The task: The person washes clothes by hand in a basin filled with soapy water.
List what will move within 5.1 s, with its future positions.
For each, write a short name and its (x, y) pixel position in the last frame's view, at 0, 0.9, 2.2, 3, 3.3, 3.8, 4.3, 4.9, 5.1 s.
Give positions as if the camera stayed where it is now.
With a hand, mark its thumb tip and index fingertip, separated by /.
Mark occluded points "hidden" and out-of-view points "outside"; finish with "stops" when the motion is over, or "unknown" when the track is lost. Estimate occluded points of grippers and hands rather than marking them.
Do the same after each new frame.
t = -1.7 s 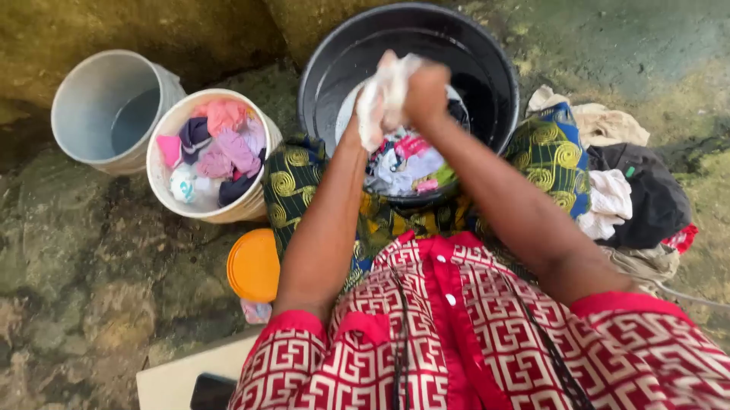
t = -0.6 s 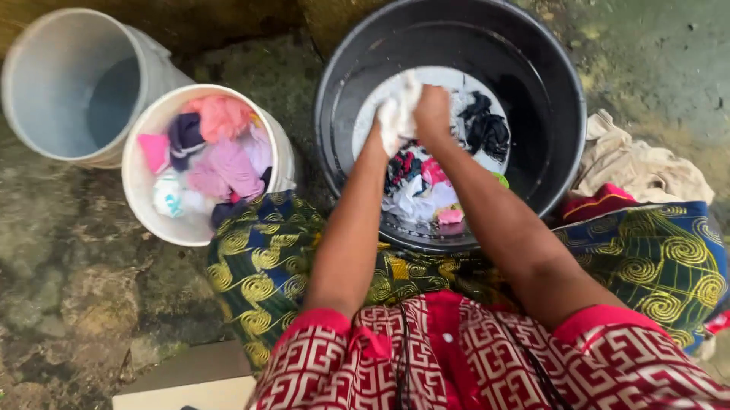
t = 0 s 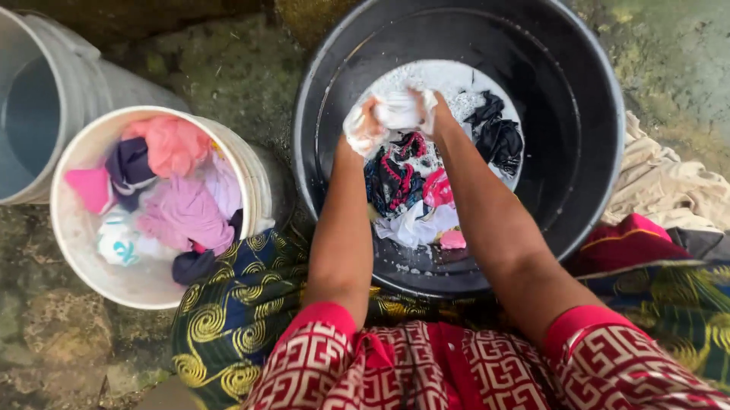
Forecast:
small white sock: (396, 112) (364, 130) (379, 165) (361, 168) (383, 156) (374, 156) (365, 155) (376, 151) (379, 149)
left hand: (381, 121)/(377, 126) (358, 117)/(368, 120) (362, 175)/(360, 177) (367, 136)/(375, 134) (378, 139)/(387, 140) (365, 160)/(360, 158) (355, 141)/(365, 138) (367, 169)/(355, 166) (388, 137)/(388, 143)
right hand: (404, 87)/(414, 95) (388, 122)/(391, 107) (390, 163)/(392, 141) (366, 142)/(361, 155) (392, 126)/(398, 139) (402, 162)/(404, 159) (375, 113)/(379, 123) (394, 155)/(397, 145) (395, 134)/(389, 133)

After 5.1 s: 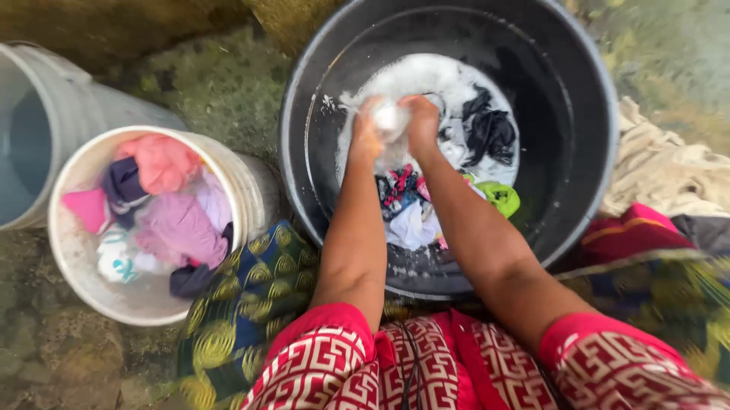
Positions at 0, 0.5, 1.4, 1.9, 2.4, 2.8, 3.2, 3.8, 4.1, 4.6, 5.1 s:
small white sock: (388, 117) (430, 67) hidden hidden (417, 88) (408, 56) (418, 54) (442, 37) (413, 33) (409, 59) (442, 65)
left hand: (397, 104)/(397, 111) (434, 44)/(438, 53) (392, 44)/(408, 54) (391, 31)/(397, 61) (403, 41)/(425, 68) (364, 19)/(382, 7) (403, 66)/outside (362, 31)/(376, 35) (344, 16)/outside (382, 28)/(396, 9) (429, 41)/(431, 72)
right hand: (405, 102)/(398, 100) (419, 63)/(397, 78) (390, 55)/(399, 62) (391, 60)/(409, 76) (421, 25)/(428, 60) (429, 50)/(428, 87) (429, 102)/(441, 76) (508, 8)/(492, 17) (477, 37)/(493, 23) (419, 93)/(424, 83) (466, 43)/(463, 39)

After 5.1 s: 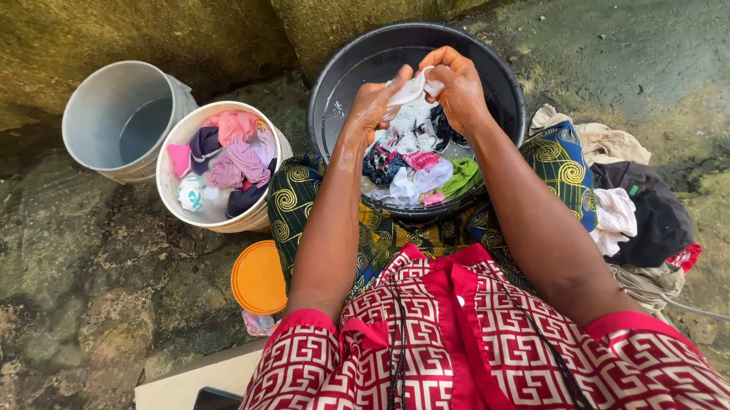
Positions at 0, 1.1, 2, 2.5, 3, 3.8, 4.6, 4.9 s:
small white sock: (414, 88) (407, 122) (408, 121) (408, 120) (397, 86) (395, 109) (394, 96) (421, 87)
left hand: (403, 73)/(407, 98) (404, 96)/(407, 105) (408, 98)/(419, 111) (410, 98)/(419, 113) (381, 67)/(398, 72) (370, 60)/(384, 72) (357, 63)/(373, 78) (400, 83)/(403, 92)
right hand: (428, 69)/(425, 66) (394, 74)/(391, 91) (379, 115)/(389, 124) (412, 65)/(424, 96) (411, 73)/(404, 75) (427, 60)/(425, 77) (412, 85)/(416, 106) (448, 42)/(440, 59)

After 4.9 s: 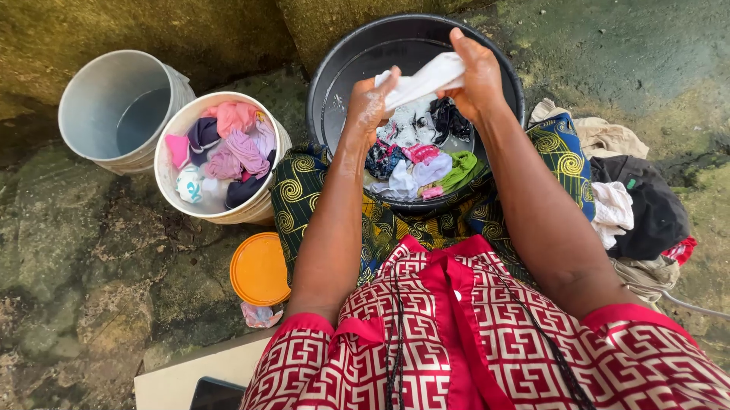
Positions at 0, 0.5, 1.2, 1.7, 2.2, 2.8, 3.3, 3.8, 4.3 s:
small white sock: (422, 80) (404, 115) (421, 108) (391, 106) (405, 62) (410, 109) (407, 105) (404, 102) (413, 89)
left hand: (401, 75)/(404, 85) (385, 80)/(409, 98) (417, 80)/(432, 100) (414, 83)/(425, 98) (392, 76)/(392, 65) (398, 81)/(399, 105) (417, 85)/(428, 93) (400, 73)/(402, 82) (411, 76)/(417, 82)
right hand: (451, 34)/(442, 51) (400, 70)/(403, 92) (423, 46)/(426, 81) (368, 124)/(382, 135) (418, 91)/(419, 92) (397, 75)/(399, 75) (398, 88)/(406, 103) (402, 85)/(399, 103) (422, 60)/(421, 69)

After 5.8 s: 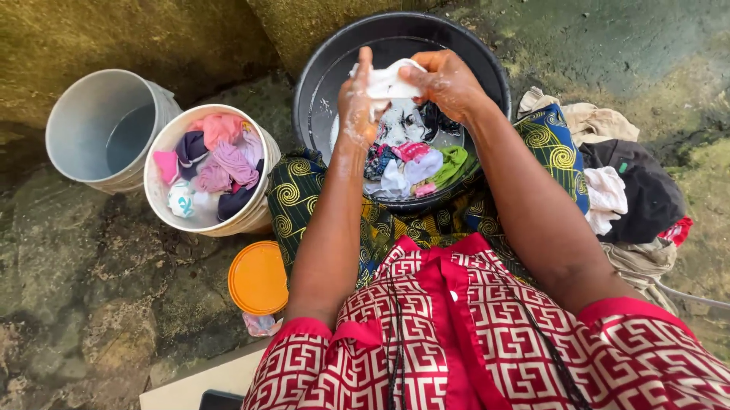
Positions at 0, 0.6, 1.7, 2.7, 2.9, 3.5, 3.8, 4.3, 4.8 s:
small white sock: (391, 82) (388, 104) (400, 103) (396, 121) (387, 100) (395, 97) (404, 94) (400, 109) hidden
left hand: (361, 55)/(379, 67) (390, 79)/(404, 96) (383, 59)/(402, 75) (371, 61)/(400, 82) (351, 57)/(374, 48) (372, 66)/(383, 83) (376, 65)/(376, 92) (385, 88)/(388, 111) (398, 92)/(406, 107)
right hand: (399, 75)/(397, 79) (381, 68)/(392, 95) (393, 63)/(401, 91) (387, 68)/(402, 92) (390, 66)/(382, 103) (395, 58)/(394, 70) (402, 83)/(416, 88) (381, 66)/(396, 85) (362, 107)/(382, 117)

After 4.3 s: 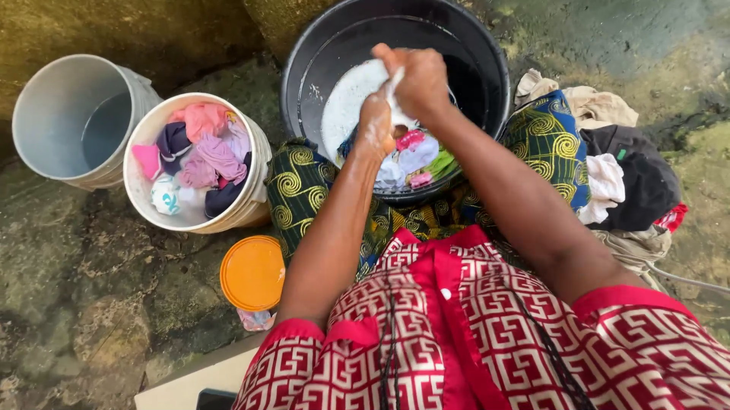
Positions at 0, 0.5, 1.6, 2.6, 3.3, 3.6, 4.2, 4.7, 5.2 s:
small white sock: (397, 98) hidden (405, 106) (401, 92) (395, 81) (375, 121) (381, 104) (387, 88) (375, 90)
left hand: (381, 76)/(384, 100) (395, 80)/(403, 96) (362, 87)/(380, 86) (387, 61)/(397, 67) (356, 50)/(375, 80) (377, 78)/(390, 90) (354, 87)/(377, 93) (368, 58)/(389, 89) (360, 70)/(354, 82)
right hand: (377, 52)/(393, 73) (357, 96)/(378, 106) (390, 44)/(406, 74) (397, 66)/(405, 89) (396, 51)/(399, 51) (371, 76)/(383, 88) (359, 108)/(360, 90) (389, 51)/(399, 64) (381, 100)/(374, 80)

